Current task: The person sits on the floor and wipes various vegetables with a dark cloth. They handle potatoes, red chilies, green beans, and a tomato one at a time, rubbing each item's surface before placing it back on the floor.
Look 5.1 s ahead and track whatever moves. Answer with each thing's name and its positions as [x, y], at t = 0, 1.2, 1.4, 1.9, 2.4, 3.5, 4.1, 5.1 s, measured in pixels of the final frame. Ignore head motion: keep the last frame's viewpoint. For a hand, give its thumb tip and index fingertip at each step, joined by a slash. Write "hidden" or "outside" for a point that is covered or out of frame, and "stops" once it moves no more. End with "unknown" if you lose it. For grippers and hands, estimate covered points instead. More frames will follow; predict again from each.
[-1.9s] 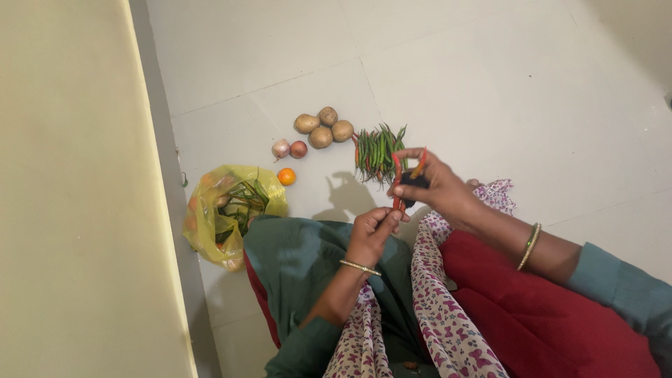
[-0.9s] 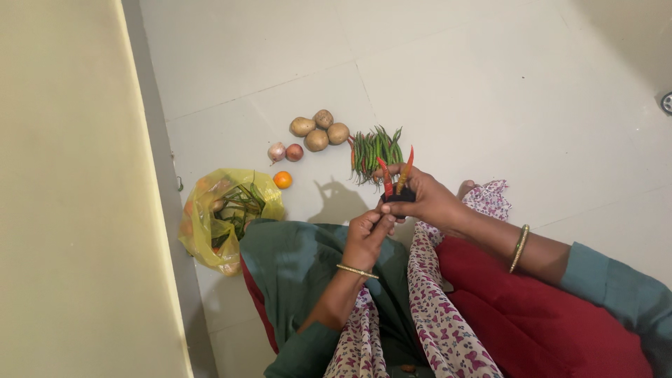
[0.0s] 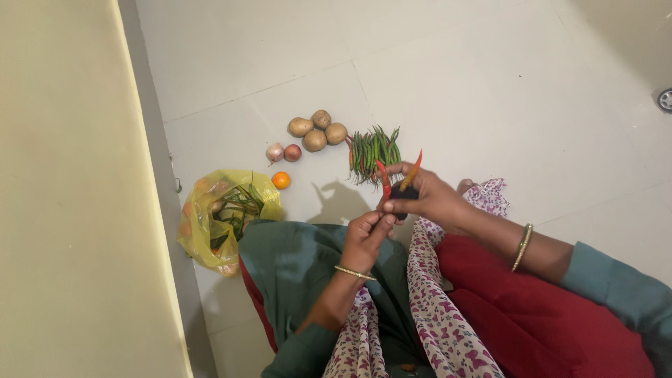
dark cloth: [403, 196] [405, 195] [423, 171] [402, 195] [426, 166] [428, 163] [406, 193] [452, 150]
pair of red and orange chilies: [396, 184] [402, 183] [405, 197] [401, 178] [406, 192] [409, 191] [408, 174] [349, 160]
left hand: [391, 219]/[399, 219] [393, 221]/[400, 222] [395, 225]/[402, 228] [391, 216]/[398, 217] [394, 224]/[402, 229] [394, 223]/[402, 227] [392, 216]/[400, 220] [348, 185]/[355, 187]
right hand: [387, 206]/[380, 176] [389, 206]/[382, 173] [405, 179]/[403, 149] [385, 210]/[376, 180] [408, 170]/[407, 145] [409, 166]/[409, 142] [386, 202]/[380, 174] [436, 143]/[442, 124]

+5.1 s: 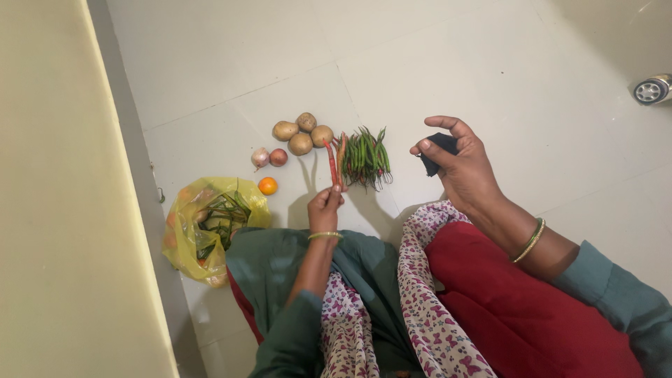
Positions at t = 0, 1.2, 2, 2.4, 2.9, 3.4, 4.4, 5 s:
dark cloth: [439, 149] [452, 150] [444, 154] [443, 155] [438, 158] [436, 159] stops
pair of red and orange chilies: [336, 164] [345, 147] [348, 145] [347, 143] [347, 149] stops
left hand: [338, 187]/[344, 188] [347, 165]/[343, 171] [352, 165]/[345, 170] [347, 162]/[339, 166] [237, 171]/[237, 167] [228, 208]/[226, 208] [246, 203]/[229, 199] [233, 189]/[226, 195]
right hand: [423, 143]/[428, 123] [435, 144]/[438, 126] [428, 149]/[431, 130] [426, 151]/[430, 132] [424, 155]/[425, 136] [420, 157]/[422, 137] stops

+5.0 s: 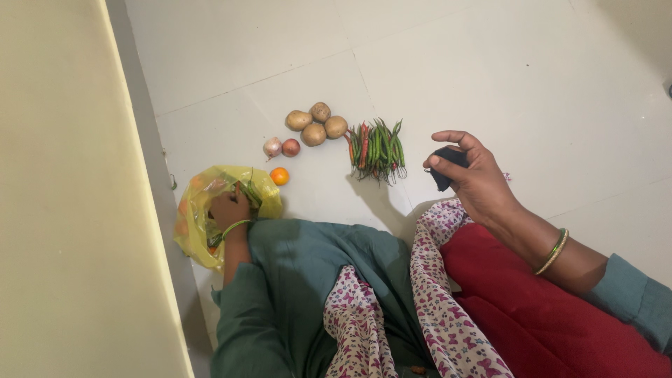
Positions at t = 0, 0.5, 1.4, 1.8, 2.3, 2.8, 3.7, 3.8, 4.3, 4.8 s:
dark cloth: [448, 163] [446, 162] [445, 165] [428, 177] [418, 190] [417, 195] [415, 204] [416, 203] [413, 191] [401, 183]
pair of green and reddish chilies: [242, 191] [252, 185] [253, 169] [346, 176] [374, 177] [383, 197] [373, 196] [369, 194] [350, 181] [381, 178]
left hand: [242, 182]/[235, 188] [256, 196]/[250, 194] [256, 173]/[256, 165] [338, 176]/[344, 169] [373, 183]/[369, 176] [381, 198]/[378, 196] [363, 195]/[365, 196] [357, 193]/[360, 194] [345, 192]/[353, 180] [383, 193]/[380, 172]
right hand: [434, 161]/[435, 139] [431, 159]/[433, 138] [431, 162]/[432, 141] [413, 180]/[408, 163] [402, 197]/[399, 177] [400, 201]/[396, 190] [398, 214]/[397, 200] [399, 211]/[398, 197] [400, 194]/[400, 177] [411, 194]/[405, 165]

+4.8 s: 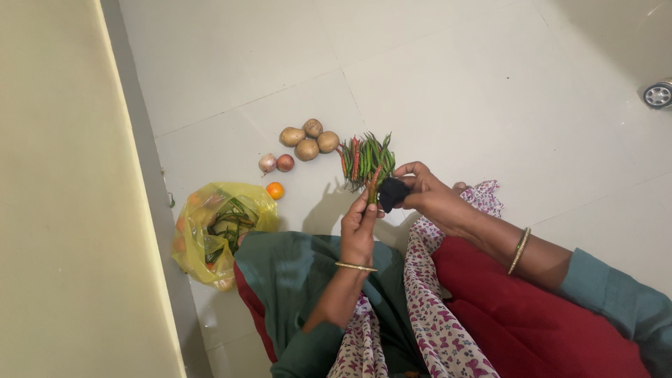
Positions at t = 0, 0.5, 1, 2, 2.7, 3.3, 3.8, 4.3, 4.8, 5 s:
dark cloth: [393, 193] [391, 194] [389, 197] [389, 192] [395, 184] [389, 195] [403, 176] [390, 192] [413, 165] [427, 153]
pair of green and reddish chilies: [374, 189] [387, 180] [384, 180] [382, 176] [395, 201] [385, 182] [396, 202] [383, 189] [387, 200] [379, 198]
left hand: [376, 203]/[373, 183] [384, 205]/[387, 190] [392, 210]/[371, 178] [391, 212]/[393, 209] [395, 223]/[403, 223] [391, 221]/[396, 219] [398, 229]/[405, 228] [388, 220]/[392, 223] [388, 226]/[394, 225] [382, 225]/[389, 224]
right hand: [403, 204]/[396, 175] [389, 194]/[381, 190] [387, 205]/[382, 205] [387, 200]/[374, 188] [393, 187]/[381, 184] [388, 202]/[375, 192] [399, 175]/[383, 173] [386, 200]/[371, 197] [406, 166]/[392, 172] [424, 153]/[408, 154]

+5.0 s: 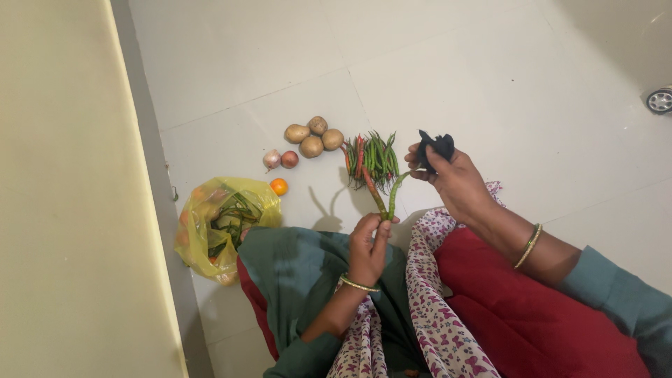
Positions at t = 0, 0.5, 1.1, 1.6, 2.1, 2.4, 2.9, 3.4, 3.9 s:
dark cloth: [434, 150] [443, 142] [382, 198] [396, 186] [390, 192] [401, 178] [386, 193] [402, 174] [392, 178]
pair of green and reddish chilies: [384, 194] [363, 191] [365, 183] [404, 209] [386, 174] [401, 203] [377, 177] [401, 203] [395, 201]
left hand: [388, 221]/[394, 220] [371, 215]/[379, 214] [380, 211]/[383, 210] [406, 225]/[411, 228] [395, 214]/[399, 217] [399, 219]/[407, 220] [389, 211]/[395, 212] [401, 221]/[410, 220] [397, 215]/[404, 215]
right hand: [431, 150]/[415, 151] [445, 139]/[440, 133] [389, 195]/[377, 193] [395, 185]/[383, 184] [387, 196]/[377, 196] [398, 179]/[386, 185] [384, 199]/[374, 202] [399, 175]/[385, 183] [388, 182]/[374, 195]

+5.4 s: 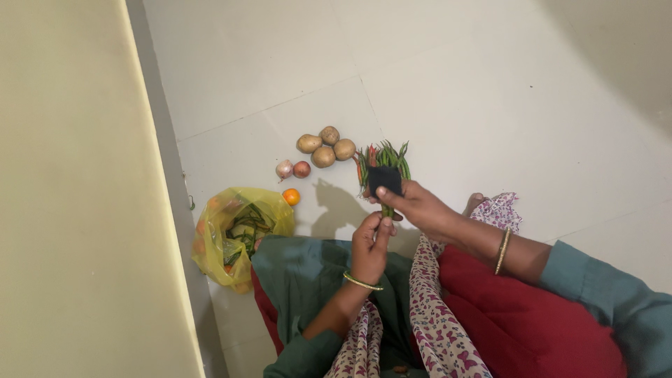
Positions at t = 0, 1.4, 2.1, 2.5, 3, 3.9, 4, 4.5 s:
dark cloth: [384, 182] [388, 177] [384, 184] [380, 181] [379, 185] [381, 195] stops
pair of green and reddish chilies: [385, 206] [386, 204] [381, 205] [367, 193] [355, 186] [364, 185] stops
left hand: [389, 220]/[397, 222] [390, 222]/[398, 222] [385, 221]/[395, 222] [381, 215]/[388, 215] [366, 208]/[373, 214] [383, 216]/[387, 219] [383, 214]/[386, 219] [380, 212]/[382, 215]
right hand: [380, 189]/[370, 196] [382, 187]/[369, 202] [380, 192]/[368, 196] [377, 197]/[369, 203] [379, 204]/[371, 192] [379, 191]/[371, 196] stops

